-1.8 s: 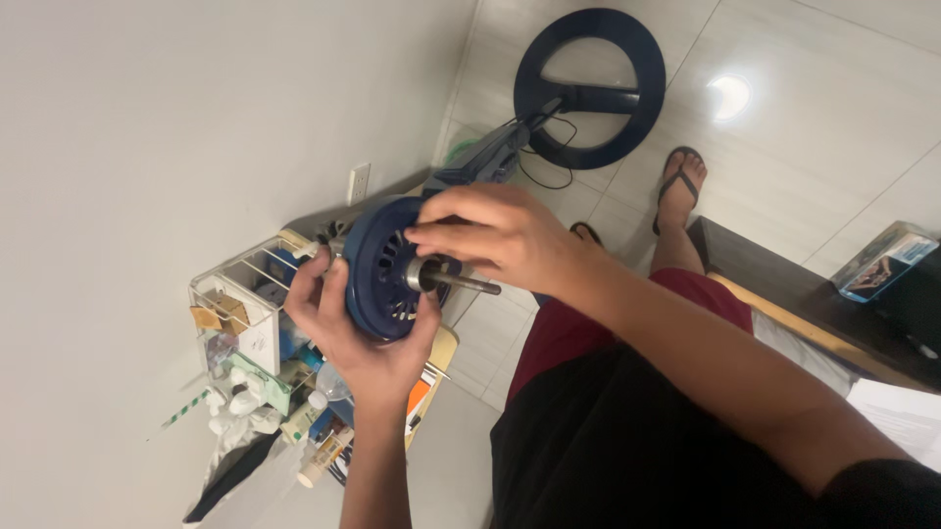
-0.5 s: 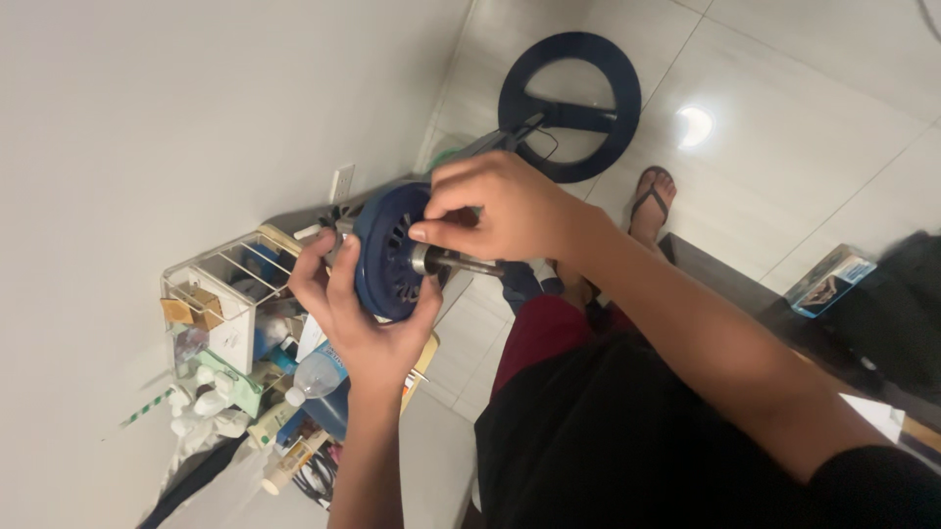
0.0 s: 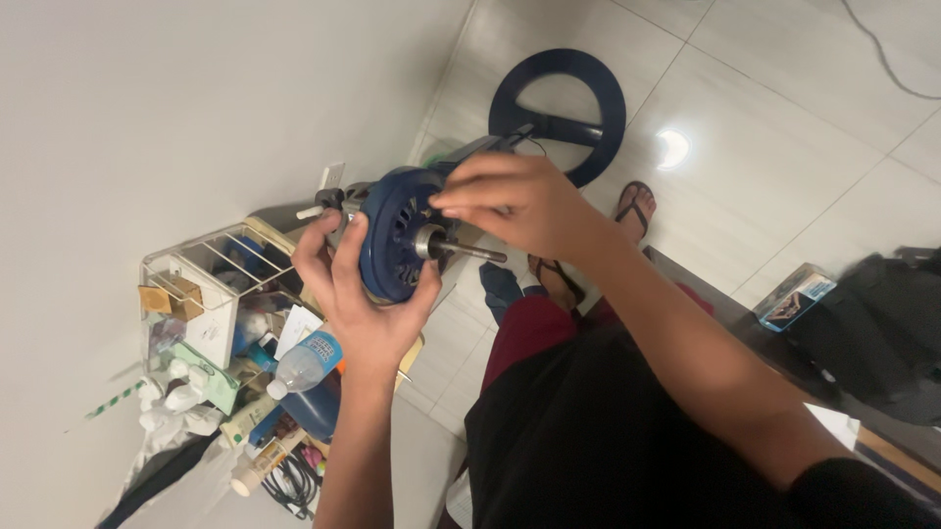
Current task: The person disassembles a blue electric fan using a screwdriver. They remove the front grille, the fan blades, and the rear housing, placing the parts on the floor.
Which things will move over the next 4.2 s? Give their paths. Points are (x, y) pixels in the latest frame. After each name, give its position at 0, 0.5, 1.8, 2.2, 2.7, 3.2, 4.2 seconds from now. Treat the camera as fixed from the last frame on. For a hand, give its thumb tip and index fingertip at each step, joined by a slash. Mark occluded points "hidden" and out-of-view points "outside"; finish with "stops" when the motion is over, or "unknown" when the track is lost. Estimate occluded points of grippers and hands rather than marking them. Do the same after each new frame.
blue stand fan with exposed motor: (403, 235) (405, 237) (411, 229) (413, 229) (415, 229) (417, 231) (427, 228)
right hand: (448, 217)/(435, 203) (448, 217)/(447, 198) (428, 199)/(449, 206) (428, 204)/(448, 210) (428, 194)/(435, 210) (432, 206)/(442, 220) (430, 220)/(439, 212)

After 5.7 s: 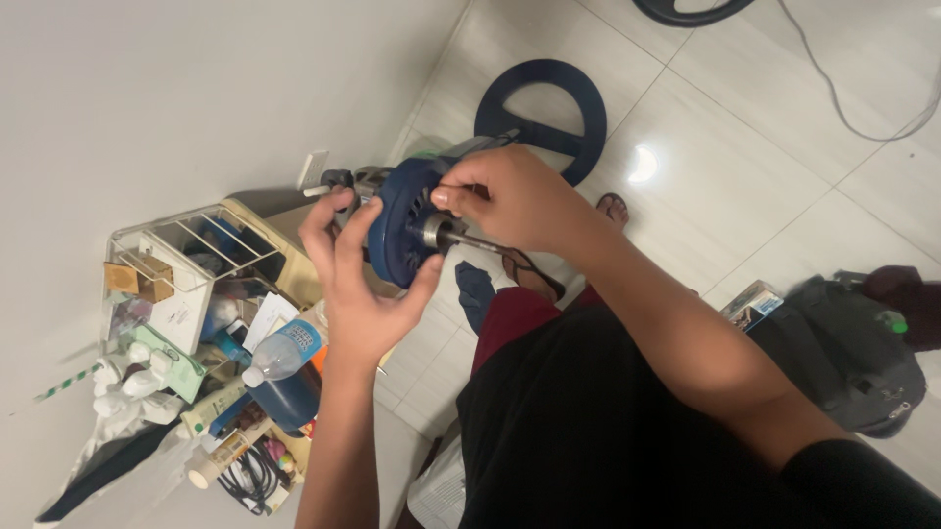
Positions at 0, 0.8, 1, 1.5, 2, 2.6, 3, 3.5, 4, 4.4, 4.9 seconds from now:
blue stand fan with exposed motor: (410, 222) (406, 226) (408, 226) (420, 223) (316, 219) stops
yellow and black screwdriver: hidden hidden hidden hidden hidden (319, 364) (318, 355) (324, 348) (354, 460) (401, 445) (628, 319)
left hand: (432, 257)/(375, 204) (404, 247)/(372, 213) (414, 252)/(370, 207) (374, 258)/(360, 197) (276, 411)/(321, 380) (373, 396)/(376, 406) (378, 378)/(385, 378) (392, 369)/(397, 363) (387, 439)/(386, 428) (354, 419)/(353, 402) (323, 335)/(233, 302)
right hand: (436, 199)/(450, 202) (436, 206)/(448, 211) (445, 211)/(452, 212) (477, 196)/(473, 202) (559, 222)/(546, 215) (438, 372)/(445, 357) (423, 376)/(433, 365) (396, 404)/(406, 395) (348, 426)/(377, 419) (489, 405)/(477, 371) (657, 323)/(648, 269)

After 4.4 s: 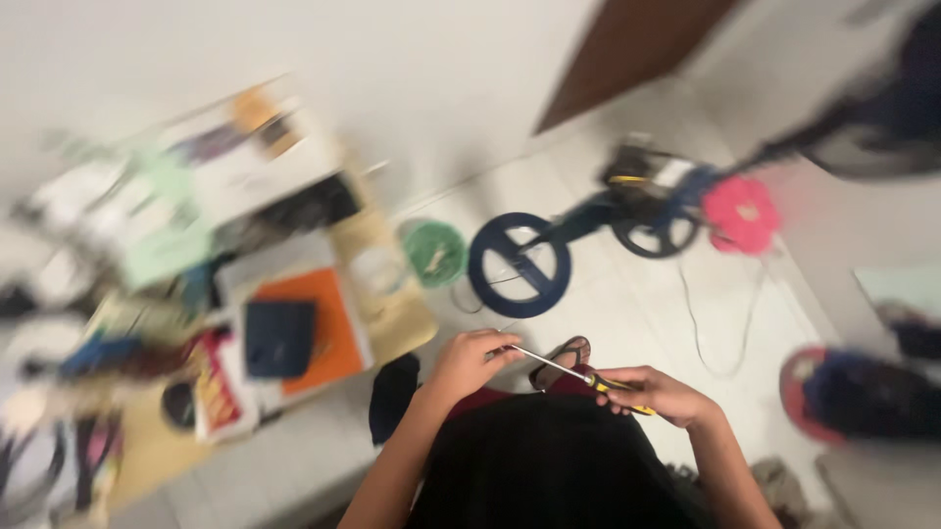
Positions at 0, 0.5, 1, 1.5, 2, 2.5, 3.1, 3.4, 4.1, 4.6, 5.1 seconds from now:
blue stand fan with exposed motor: (644, 191) (644, 191) (644, 191) (644, 191) (640, 181) (630, 184) stops
yellow and black screwdriver: (588, 379) (793, 332) (731, 270) (722, 269) (727, 268) (728, 267) (729, 260) (735, 258) (735, 258) (733, 258) (752, 252)
left hand: (516, 355)/(516, 342) (653, 242)/(649, 183) (670, 226)/(686, 146) (675, 149)/(658, 121) (684, 201)/(689, 146) (663, 211)/(689, 159) (662, 210)/(685, 160) (669, 207)/(692, 159) (663, 204)/(686, 157) stops
right hand: (613, 399)/(590, 377) (776, 359)/(761, 331) (733, 290)/(711, 268) (722, 291)/(702, 270) (725, 289)/(707, 265) (726, 288)/(705, 264) (728, 286)/(708, 262) (732, 283)/(714, 259) (731, 283)/(714, 258) (724, 294)/(716, 267) (744, 280)/(732, 258)

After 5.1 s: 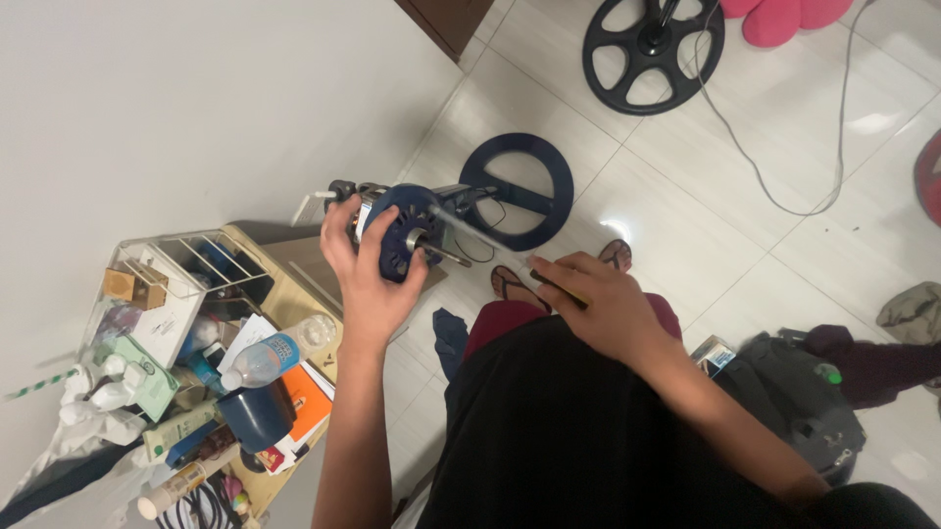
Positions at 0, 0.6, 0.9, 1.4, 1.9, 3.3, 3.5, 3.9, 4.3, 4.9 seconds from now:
blue stand fan with exposed motor: (401, 231) (400, 230) (402, 229) (404, 223) (404, 220) (411, 213) stops
left hand: (418, 255)/(393, 213) (417, 255)/(392, 212) (419, 255)/(395, 212) (417, 230)/(394, 213) (415, 225)/(384, 204) (417, 221)/(392, 198) stops

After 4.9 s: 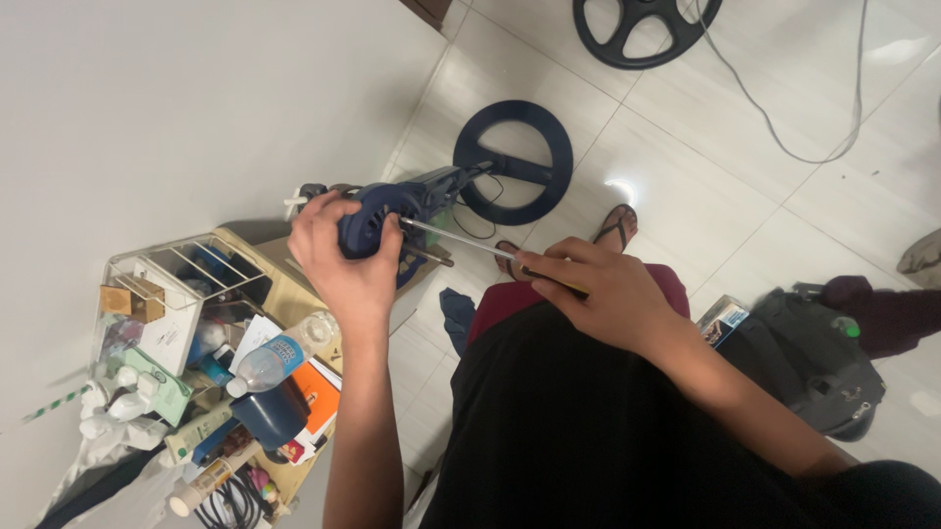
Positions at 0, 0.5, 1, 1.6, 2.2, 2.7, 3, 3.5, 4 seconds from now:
yellow and black screwdriver: (515, 259) (515, 259) (519, 246) (514, 250) (512, 245) (510, 219) (517, 206) (507, 228) (515, 212)
left hand: (392, 222)/(357, 207) (393, 222)/(355, 207) (365, 220)/(359, 208) (363, 212)/(354, 201) (359, 211)/(349, 202) (337, 210)/(325, 197) (323, 212)/(298, 201) (327, 207)/(325, 197) (336, 205)/(331, 197)
right hand: (539, 287)/(518, 260) (537, 284)/(518, 256) (550, 269)/(521, 247) (537, 268)/(516, 246) (530, 271)/(531, 227) (528, 249)/(520, 206) (540, 227)/(527, 192) (518, 232)/(536, 245) (537, 224)/(529, 210)

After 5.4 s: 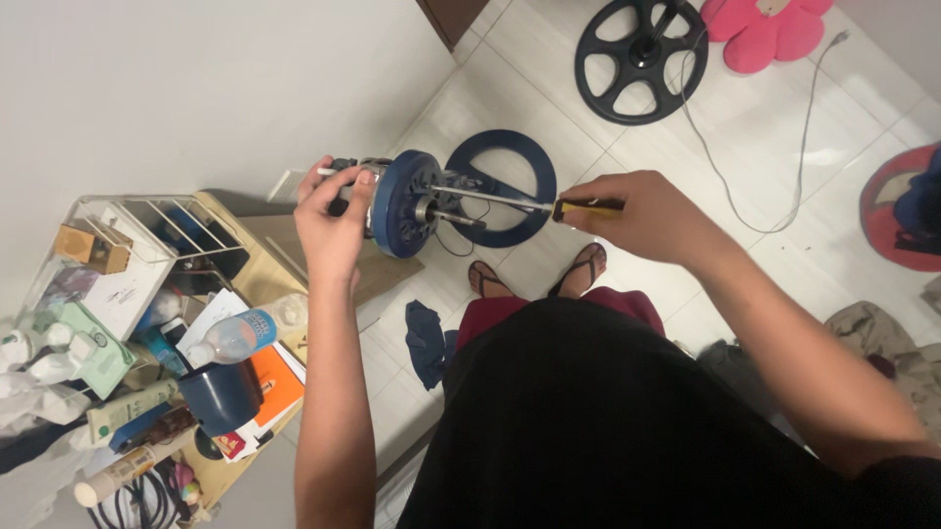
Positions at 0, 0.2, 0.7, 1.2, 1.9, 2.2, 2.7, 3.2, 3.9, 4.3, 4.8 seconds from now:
blue stand fan with exposed motor: (404, 203) (400, 203) (398, 206) (388, 210) (390, 214) (388, 217) (390, 216) (399, 213) (401, 209) (391, 208) (416, 170)
yellow and black screwdriver: (550, 209) (543, 217) (535, 225) (524, 235) (529, 216) (533, 240) (535, 224) (531, 221) (548, 213) (539, 204) (552, 171)
left hand: (367, 177)/(362, 168) (364, 178)/(359, 168) (362, 183)/(356, 173) (353, 184)/(332, 164) (357, 189)/(274, 166) (358, 196)/(277, 175) (362, 194)/(281, 175) (365, 189)/(294, 173) (357, 187)/(290, 174) (350, 187)/(286, 176) (388, 178)/(360, 162)
right hand: (574, 224)/(567, 207) (560, 215)/(556, 221) (555, 243)/(557, 240) (529, 250)/(529, 231) (551, 239)/(552, 223) (535, 225)/(534, 247) (544, 224)/(546, 234) (535, 239)/(539, 243) (538, 214)/(529, 214) (535, 183)/(515, 209) (550, 180)/(522, 169)

